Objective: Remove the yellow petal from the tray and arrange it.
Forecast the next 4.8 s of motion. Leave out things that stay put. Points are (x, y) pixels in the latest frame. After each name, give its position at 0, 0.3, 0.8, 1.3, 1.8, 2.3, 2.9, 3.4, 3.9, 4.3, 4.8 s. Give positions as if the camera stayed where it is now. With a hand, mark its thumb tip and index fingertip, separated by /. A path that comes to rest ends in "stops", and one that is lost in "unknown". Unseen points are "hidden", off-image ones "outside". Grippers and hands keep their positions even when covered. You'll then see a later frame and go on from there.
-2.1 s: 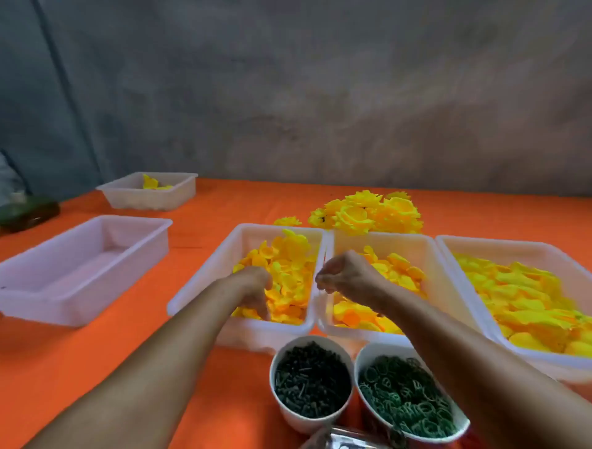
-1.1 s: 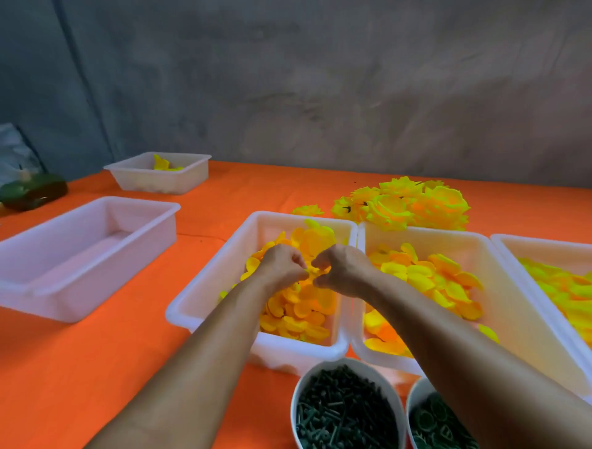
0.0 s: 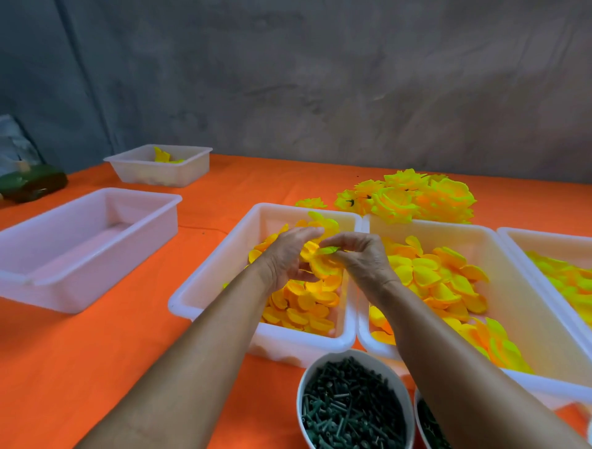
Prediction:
small yellow fabric petal: (319, 256) (314, 251) (312, 249) (324, 248) (319, 258) (319, 250) (294, 236) (300, 237) (298, 249) hidden hidden
small yellow fabric petal: hidden hidden hidden hidden hidden hidden (320, 268) (315, 282) (317, 294) (327, 312) hidden
left hand: (325, 235)/(325, 236) (315, 241)/(308, 222) (304, 241)/(303, 223) (318, 243)/(318, 237) (314, 245)/(307, 244) (301, 241)/(304, 236) (288, 220)/(284, 233) (291, 227)/(292, 238) (296, 255)/(295, 250) (307, 259)/(299, 251) (352, 228)/(349, 212)
right hand: (324, 255)/(319, 244) (326, 245)/(315, 240) (320, 252)/(320, 245) (332, 248)/(323, 238) (324, 248)/(325, 243) (325, 245)/(326, 234) (310, 255)/(317, 252) (310, 261)/(309, 259) (297, 266)/(306, 262) (333, 257)/(338, 248) (439, 315)/(418, 292)

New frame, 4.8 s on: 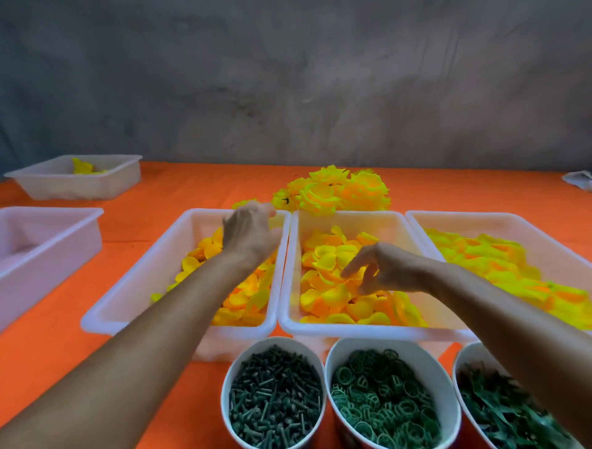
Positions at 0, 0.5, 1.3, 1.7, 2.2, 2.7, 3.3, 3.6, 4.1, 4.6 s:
yellow four-lobed petal: hidden (333, 268) (339, 253) (341, 252) (353, 249) (346, 236) (350, 236) (348, 235) (340, 238) (349, 236)
left hand: (275, 224)/(273, 209) (319, 233)/(317, 238) (331, 241)/(328, 240) (329, 240)/(330, 234) (351, 236)/(334, 265) (326, 243)/(331, 242) (335, 243)/(327, 249) (324, 237)/(321, 242) (332, 234)/(326, 225) (330, 234)/(335, 234)
right hand: (356, 292)/(338, 275) (347, 260)/(343, 263) (348, 248)/(344, 253) (349, 245)/(349, 253) (343, 259)/(361, 259) (358, 237)/(358, 241) (365, 231)/(361, 234) (367, 228)/(365, 229) (351, 238)/(349, 238) (355, 236)/(354, 235)

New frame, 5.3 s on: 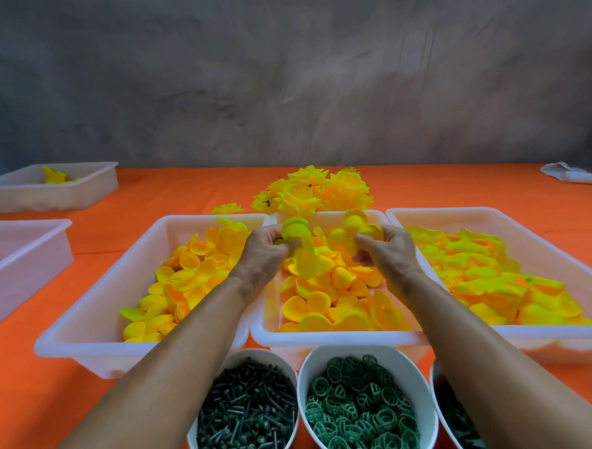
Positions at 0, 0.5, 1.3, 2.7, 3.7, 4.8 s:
yellow four-lobed petal: (354, 235) (352, 233) (332, 247) (316, 243) (321, 240) (307, 245)
yellow four-lobed petal: (302, 247) (297, 248) (309, 299) stops
left hand: (304, 241)/(310, 235) (302, 236)/(301, 237) (327, 252)/(326, 253) (296, 251)/(307, 244) (309, 239)/(304, 245) (305, 245)/(303, 241)
right hand: (351, 236)/(354, 237) (355, 228)/(352, 233) (328, 250)/(340, 255) (322, 248)/(324, 250) (334, 245)/(336, 242) (342, 237)/(350, 238)

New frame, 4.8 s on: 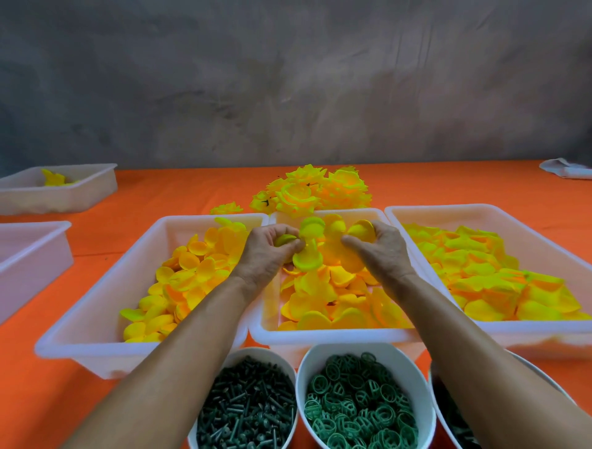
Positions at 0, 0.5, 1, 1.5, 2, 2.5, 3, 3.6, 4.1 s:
yellow four-lobed petal: (305, 243) (302, 245) (307, 250) (315, 247) (319, 248) (315, 246) (328, 252) (378, 271) (378, 271)
yellow four-lobed petal: (347, 243) (348, 254) (352, 295) (352, 295) (352, 295) (352, 295) (352, 295) hidden hidden
left hand: (303, 244)/(302, 240) (301, 233)/(294, 242) (307, 241)/(300, 247) (312, 244)/(308, 243) (302, 240)/(306, 241) (303, 234)/(289, 244) (310, 247)/(304, 249) (322, 273)/(318, 249) (425, 248)/(413, 239)
right hand: (341, 235)/(348, 236) (339, 237)/(344, 245) (347, 266)/(352, 242) (323, 249)/(323, 246) (330, 243)/(337, 249) (333, 231)/(343, 248) (334, 254)/(354, 257) (460, 236)/(472, 236) (489, 275)/(482, 271)

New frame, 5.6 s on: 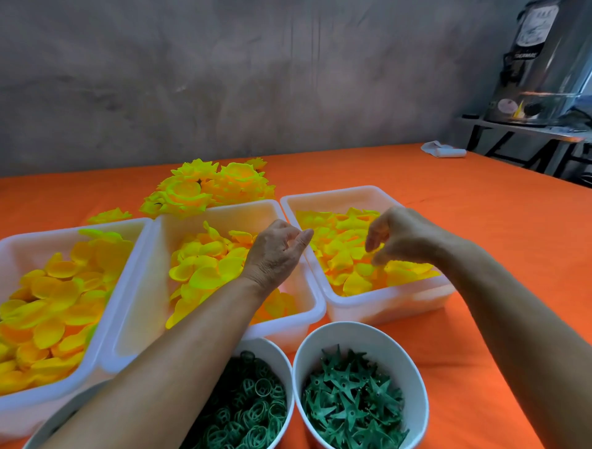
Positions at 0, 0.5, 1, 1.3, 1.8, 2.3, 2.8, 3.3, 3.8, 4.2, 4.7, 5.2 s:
yellow pointed petal: hidden (369, 272) (352, 238) (334, 224) (309, 227) (299, 229) (298, 218) (300, 215) (306, 215) (314, 219) (316, 230) (314, 231)
yellow pointed petal: hidden hidden hidden hidden (335, 213) (353, 218) (354, 223) (361, 217) hidden hidden hidden hidden
left hand: (308, 228)/(302, 242) (306, 228)/(302, 241) (306, 227)/(302, 240) (314, 218)/(308, 240) (302, 242)/(304, 229) (300, 241)/(301, 226) (297, 227)/(297, 214) (296, 224)/(296, 209) (297, 224)/(298, 211) (304, 228)/(305, 215) (312, 240)/(311, 229) (292, 218)/(298, 226)
right hand: (372, 265)/(365, 251) (372, 269)/(369, 262) (363, 219)/(364, 221) (348, 213)/(346, 208) (338, 223)/(342, 213) (364, 227)/(361, 204) (347, 227)/(357, 209) (330, 242)/(335, 229) (330, 231)/(335, 216) (324, 216)/(317, 212) (317, 228)/(314, 225) (329, 213)/(320, 221)

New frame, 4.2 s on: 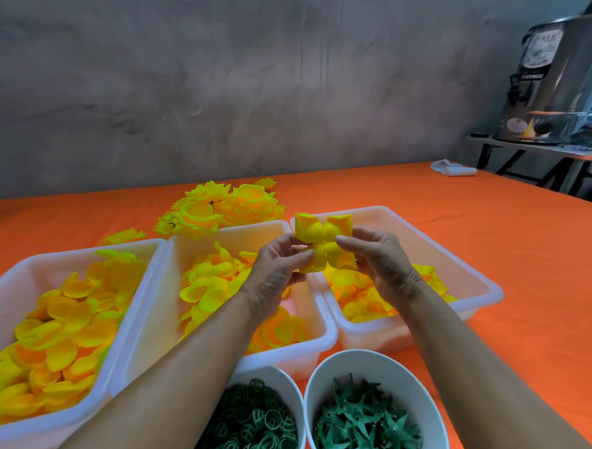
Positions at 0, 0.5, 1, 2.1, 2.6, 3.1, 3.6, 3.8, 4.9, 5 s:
yellow pointed petal: (325, 242) (326, 252) (325, 253) (329, 256) (325, 246) (334, 249) (327, 258) (324, 258) (327, 247) (327, 247)
left hand: (315, 251)/(316, 237) (323, 262)/(322, 252) (303, 240)/(309, 248) (328, 265)/(310, 240) (306, 254)/(304, 236) (310, 252)/(308, 240) (306, 248)/(306, 254) (305, 251)/(307, 251) (325, 255)/(322, 241) (325, 254)/(323, 240)
right hand: (335, 239)/(328, 234) (328, 250)/(325, 248) (339, 236)/(330, 243) (332, 248)/(339, 248) (339, 248)/(336, 226) (339, 239)/(341, 246) (330, 249)/(331, 225) (330, 256)/(328, 239) (329, 248)/(340, 254) (326, 252)/(341, 257)

